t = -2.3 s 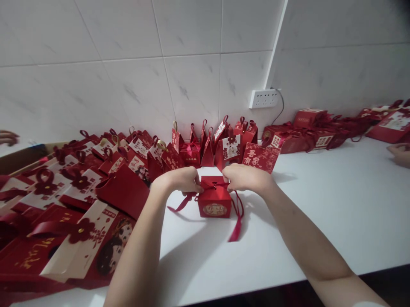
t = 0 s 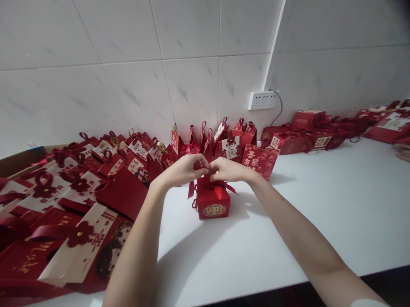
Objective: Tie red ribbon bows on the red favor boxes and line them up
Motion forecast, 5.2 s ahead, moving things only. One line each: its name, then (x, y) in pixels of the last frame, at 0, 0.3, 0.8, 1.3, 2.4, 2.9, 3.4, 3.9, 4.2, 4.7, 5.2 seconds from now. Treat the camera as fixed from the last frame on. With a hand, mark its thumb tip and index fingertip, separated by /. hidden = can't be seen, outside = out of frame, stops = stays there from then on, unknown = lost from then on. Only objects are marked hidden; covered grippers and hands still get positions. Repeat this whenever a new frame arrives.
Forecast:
left hand: (206, 171)/(207, 170) (205, 170)/(202, 172) (203, 184)/(201, 186) (212, 178)/(203, 183) (208, 180)/(207, 178) (208, 180)/(209, 175) (207, 181)/(206, 178) (204, 181)/(206, 178) (203, 182)/(207, 177) (209, 185)/(206, 183) (207, 184)/(205, 182)
right hand: (212, 180)/(211, 182) (212, 180)/(212, 182) (209, 177)/(211, 181) (211, 176)/(210, 178) (218, 180)/(214, 183) (216, 187)/(217, 189) (213, 182)/(215, 184) (217, 183)/(216, 186) (212, 182)/(212, 181) (213, 186)/(214, 190) (215, 186)/(215, 191)

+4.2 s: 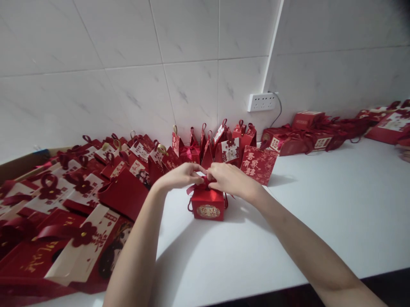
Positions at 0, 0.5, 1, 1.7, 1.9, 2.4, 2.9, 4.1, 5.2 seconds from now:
red favor box with gold oval emblem and cord handle: (208, 203) (211, 206) (212, 206) (212, 204) (213, 204) (212, 204) (213, 204) (212, 205) (223, 225)
left hand: (203, 184)/(207, 179) (208, 187)/(206, 186) (206, 187)/(204, 185) (200, 187)/(200, 186) (197, 189)/(199, 189) (197, 189)/(197, 191) (199, 190)/(200, 192) (199, 188)/(199, 190) (209, 191)/(206, 195)
right hand: (212, 184)/(211, 184) (213, 189)/(214, 192) (215, 188)/(215, 193) (219, 187)/(218, 193) (221, 189)/(218, 193) (218, 195)/(217, 188) (220, 195)/(215, 198) (226, 208)/(221, 216) (226, 190)/(224, 183)

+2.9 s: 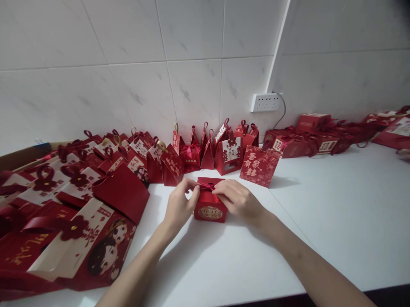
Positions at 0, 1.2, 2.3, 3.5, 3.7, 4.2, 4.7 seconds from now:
red favor box with gold oval emblem and cord handle: (211, 202) (210, 203) (220, 224) (215, 220) stops
left hand: (197, 187)/(198, 189) (197, 185)/(197, 188) (207, 188)/(204, 192) (214, 201)/(211, 190) stops
right hand: (219, 193)/(213, 196) (224, 206)/(218, 214) (225, 188)/(223, 181) (234, 187)/(240, 203) (229, 244)/(246, 256) (220, 278)/(222, 269) (215, 250)/(233, 260)

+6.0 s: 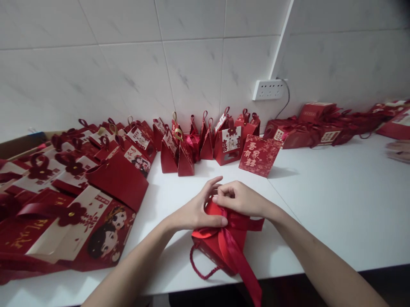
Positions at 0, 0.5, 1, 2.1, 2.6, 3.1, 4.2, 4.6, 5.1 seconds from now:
red favor box with gold oval emblem and cord handle: (221, 236) (223, 234) (202, 211) (214, 206) (211, 209) (184, 124) (193, 122) (150, 89) hidden
left hand: (228, 224)/(223, 177) (210, 224)/(196, 226) (194, 189)/(190, 195) (196, 194)/(188, 208) (177, 189)/(179, 195) (180, 188)/(183, 194) (193, 134)/(187, 110) (159, 99)/(130, 82) unknown
right hand: (211, 200)/(227, 205) (219, 201)/(229, 205) (215, 199)/(222, 202) (229, 190)/(238, 190) (225, 228)/(210, 180) (174, 122)/(196, 111) (266, 164)/(274, 153) (265, 164)/(274, 153) (263, 167)/(270, 155)

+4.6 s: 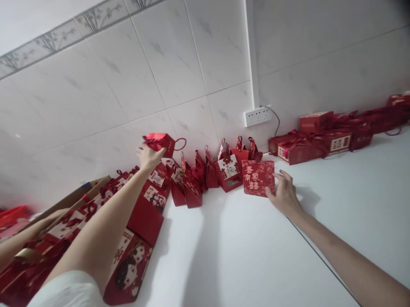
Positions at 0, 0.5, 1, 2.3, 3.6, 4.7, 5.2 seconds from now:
red floral triangular box with gold characters: (258, 178) (258, 179) (259, 177) (255, 184) (255, 184) (194, 198) (178, 196)
red triangular box with gold lettering and gold loop: (193, 193) (193, 193) (193, 193) (185, 193) (168, 195) (163, 199) (163, 199)
red triangular box with white flower flap: (178, 189) (178, 189) (178, 189) (174, 179) (183, 176) stops
right hand: (267, 187)/(272, 175) (266, 189)/(270, 177) (267, 186)/(269, 177) (266, 188)/(272, 192) (264, 188)/(272, 193) (211, 206)/(208, 203) (211, 214)/(207, 214)

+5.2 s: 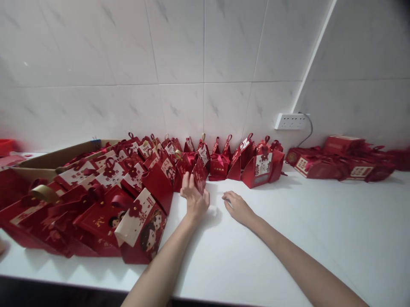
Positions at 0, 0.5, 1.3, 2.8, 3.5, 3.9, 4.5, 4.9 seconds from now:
red favor box with satin bow and white label: (310, 166) (310, 166) (310, 166) (313, 190) (239, 219) stops
left hand: (204, 191)/(194, 175) (216, 200)/(213, 194) (271, 222)/(282, 221) (258, 206)/(263, 200) (219, 186)/(219, 189) (225, 210)/(213, 225) (229, 215)/(219, 219) (235, 229)/(220, 231)

